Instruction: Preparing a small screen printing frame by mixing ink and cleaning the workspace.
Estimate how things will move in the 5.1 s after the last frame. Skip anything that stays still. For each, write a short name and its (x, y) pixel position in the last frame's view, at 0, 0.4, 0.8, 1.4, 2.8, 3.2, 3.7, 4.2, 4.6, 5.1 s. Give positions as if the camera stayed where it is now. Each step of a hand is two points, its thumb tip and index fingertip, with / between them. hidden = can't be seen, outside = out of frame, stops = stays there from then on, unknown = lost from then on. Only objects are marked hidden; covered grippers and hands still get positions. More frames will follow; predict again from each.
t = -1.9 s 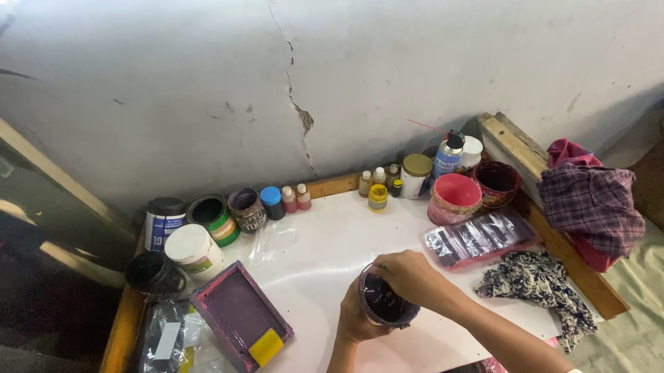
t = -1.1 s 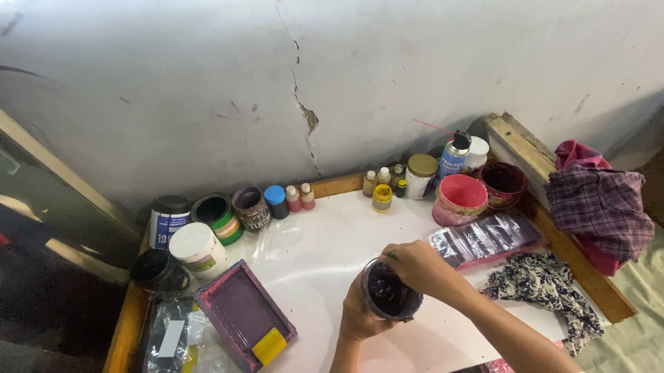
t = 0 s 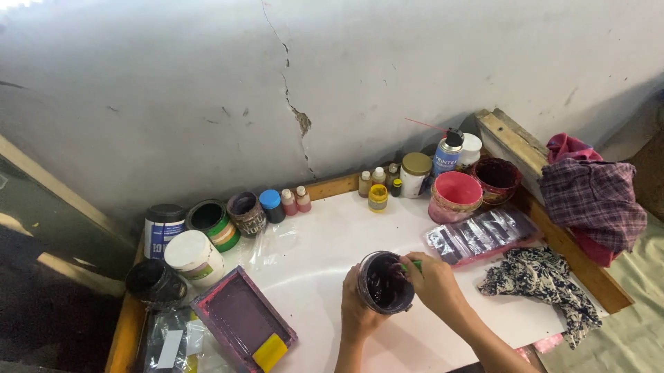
cup of dark purple ink: (385, 284) (381, 279) (386, 285) (392, 287) (380, 277) (362, 271) stops
green-handled spatula: (406, 268) (380, 285) (394, 299) (409, 282) (399, 295) (407, 287) (408, 280) (407, 278) (405, 279) (394, 277)
left hand: (406, 308)/(357, 270) (391, 298)/(354, 269) (393, 299)/(358, 272) (397, 301)/(363, 273) (391, 289)/(351, 270) (384, 293)/(341, 268) stops
right hand: (404, 260)/(403, 263) (388, 301)/(386, 300) (412, 314)/(405, 311) (422, 309)/(414, 300) (426, 304)/(417, 304) (443, 302)/(433, 300) (448, 305)/(436, 300) (448, 305)/(436, 302) (442, 296)/(428, 294) (455, 277)/(424, 279)

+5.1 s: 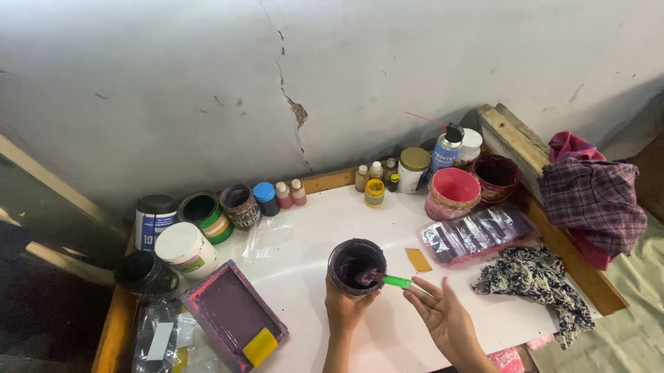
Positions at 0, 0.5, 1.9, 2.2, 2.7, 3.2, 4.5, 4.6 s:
cup of dark purple ink: (357, 267) (341, 232) (328, 194) stops
green-handled spatula: (384, 279) (357, 240) (328, 200) stops
strip of clear plastic bags: (269, 238) (269, 238) (273, 246) (287, 253) (331, 272) (354, 270) (347, 258) (347, 257)
left hand: (378, 291)/(337, 264) (357, 251)/(330, 257) (317, 252)/(305, 243) (328, 265)/(324, 255) (379, 300)/(366, 280) (335, 283)/(320, 272) (334, 278)/(308, 270) (334, 279)/(307, 270)
right hand: (448, 278)/(416, 279) (394, 314)/(403, 323) (383, 323)/(389, 330) (383, 317)/(387, 324) (379, 289)/(372, 285) (396, 262)/(402, 247) (376, 271)/(385, 251) (376, 271)/(385, 250)

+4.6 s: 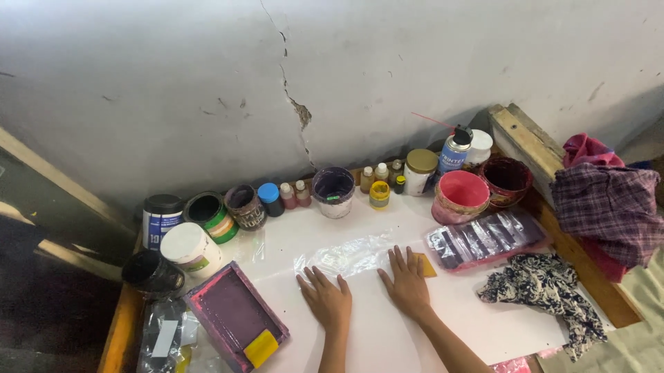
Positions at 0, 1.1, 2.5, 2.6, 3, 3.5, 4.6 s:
strip of clear plastic bags: (351, 257) (333, 266) stops
small purple screen printing frame: (236, 316) (237, 321) (392, 253) stops
yellow squeegee: (260, 348) (260, 350) (401, 280) (402, 280) (403, 280) (402, 278) (400, 244)
left hand: (338, 278)/(312, 268) (237, 371)/(223, 363) (380, 283)/(372, 272) (380, 283)/(373, 271) (383, 284)/(372, 272) (415, 296)/(372, 258) (409, 285)/(372, 258)
right hand: (380, 271)/(390, 249) (290, 339)/(285, 322) (428, 278)/(425, 271) (428, 278)/(426, 270) (430, 276)/(427, 268) (407, 288)/(401, 272) (402, 245)/(406, 250)

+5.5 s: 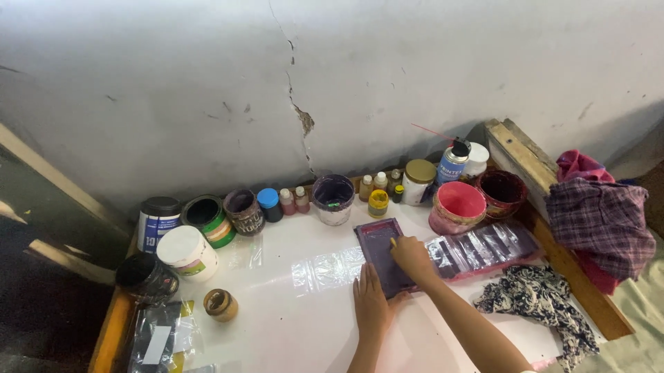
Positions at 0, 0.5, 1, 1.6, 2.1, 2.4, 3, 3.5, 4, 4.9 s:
yellow squeegee: (393, 241) (390, 236) (384, 231) (384, 230) (376, 239) (383, 239) (393, 246) (389, 251) (381, 261) (384, 244)
right hand: (397, 247)/(401, 250) (394, 242)/(396, 244) (390, 235)/(390, 236) (388, 235)/(387, 236) (373, 241)/(386, 249) (389, 243)/(389, 245) (399, 251)/(401, 255) (390, 257)/(397, 261) (383, 266)/(385, 268) (385, 250)/(387, 254)

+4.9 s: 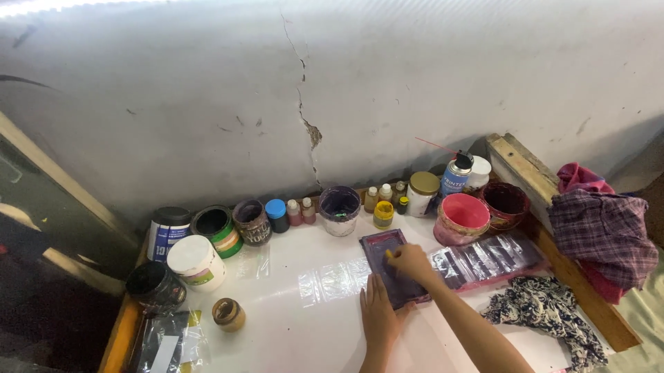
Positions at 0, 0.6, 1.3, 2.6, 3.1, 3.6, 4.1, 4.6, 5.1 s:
yellow squeegee: (389, 255) (382, 255) (383, 267) (386, 260) (391, 288) (384, 246) (387, 268) (396, 293) (403, 296)
right hand: (390, 261)/(392, 265) (383, 261)/(390, 266) (385, 272)/(390, 275) (396, 268)/(392, 268) (408, 296)/(401, 298) (394, 247)/(382, 243) (396, 277)/(388, 271) (410, 297)/(402, 296) (414, 302)/(406, 301)

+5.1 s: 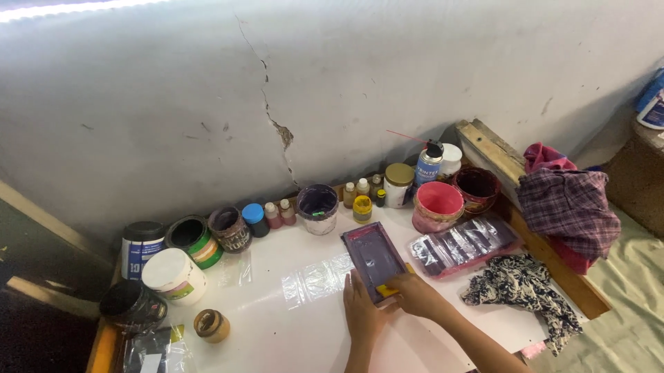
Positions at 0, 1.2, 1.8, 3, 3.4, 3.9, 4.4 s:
small purple screen printing frame: (375, 262) (374, 261) (376, 261) (378, 257) (381, 255) (381, 251) (388, 238)
yellow squeegee: (387, 289) (389, 287) (391, 285) (396, 281) (399, 279) (398, 277) (411, 266)
left hand: (402, 301)/(352, 270) (399, 313)/(351, 283) stops
right hand: (398, 295)/(391, 294) (406, 273)/(407, 275) (407, 272)/(408, 276) (407, 270)/(409, 275) (408, 270)/(409, 272) (409, 268)/(408, 270) (418, 259)/(416, 259)

